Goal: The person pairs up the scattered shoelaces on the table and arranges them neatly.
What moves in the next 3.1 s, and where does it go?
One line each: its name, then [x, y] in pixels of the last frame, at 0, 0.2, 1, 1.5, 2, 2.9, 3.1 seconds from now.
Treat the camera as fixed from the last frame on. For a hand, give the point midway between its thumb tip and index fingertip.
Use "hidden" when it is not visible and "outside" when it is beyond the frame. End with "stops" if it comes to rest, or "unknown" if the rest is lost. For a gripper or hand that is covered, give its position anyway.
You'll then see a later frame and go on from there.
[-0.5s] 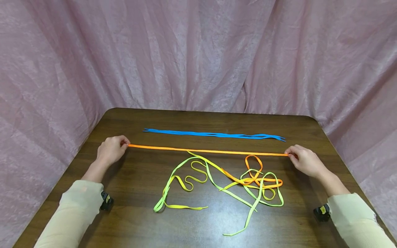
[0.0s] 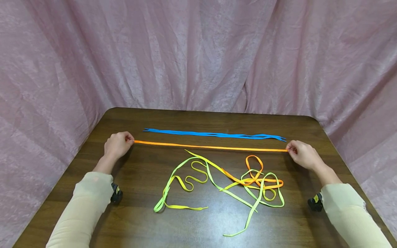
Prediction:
left hand: [132, 140] [133, 140] [137, 136] [137, 137] [139, 137] [155, 138] [164, 140]
right hand: [286, 151] [285, 150] [285, 145] [283, 146] [282, 146] [278, 148] [275, 148]

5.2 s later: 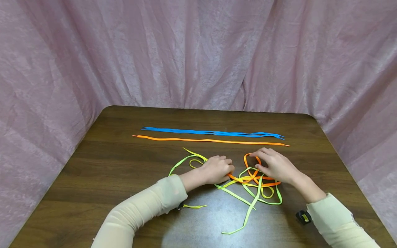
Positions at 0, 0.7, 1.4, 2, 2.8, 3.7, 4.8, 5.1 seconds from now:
orange shoelace: [254, 178] [249, 177] [234, 175] [233, 175] [240, 171] [240, 162] [226, 159] [221, 159]
left hand: [227, 175] [225, 172] [221, 171] [216, 171] [194, 163] [167, 156] [139, 151] [135, 151]
right hand: [251, 162] [242, 169] [235, 175] [234, 177] [241, 174] [254, 167] [266, 167] [268, 166]

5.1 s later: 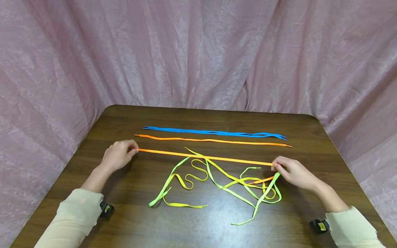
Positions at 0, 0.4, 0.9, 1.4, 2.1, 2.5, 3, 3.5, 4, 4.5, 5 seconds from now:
orange shoelace: [223, 159] [216, 157] [210, 157] [209, 158] [210, 155] [211, 151] [213, 147] [213, 143] stops
left hand: [137, 150] [130, 149] [127, 149] [125, 149] [125, 147] [130, 143] [132, 140] [134, 136] [136, 135] stops
right hand: [271, 167] [276, 166] [282, 166] [289, 166] [290, 160] [291, 157] [290, 152] [289, 147] [288, 146] stops

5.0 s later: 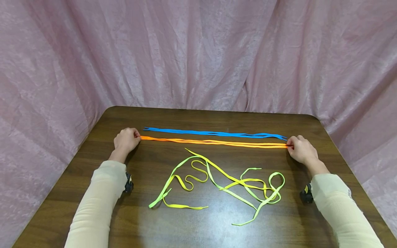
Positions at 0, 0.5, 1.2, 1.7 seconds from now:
left hand: [138, 138] [139, 137] [159, 137] [176, 142]
right hand: [286, 147] [286, 146] [276, 144] [264, 147]

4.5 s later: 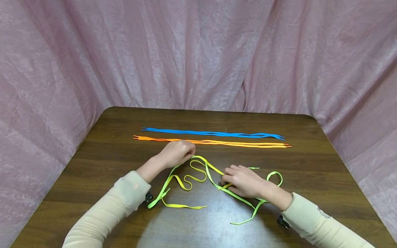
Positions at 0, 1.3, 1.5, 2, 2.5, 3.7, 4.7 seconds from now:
yellow shoelace: [221, 173] [234, 170] [232, 172] [228, 174] [223, 173] [214, 161] [211, 154]
left hand: [190, 154] [168, 156] [163, 156] [154, 158] [146, 158] [132, 157] [132, 149]
right hand: [224, 186] [257, 160] [263, 160] [275, 161] [282, 164] [293, 165] [287, 156]

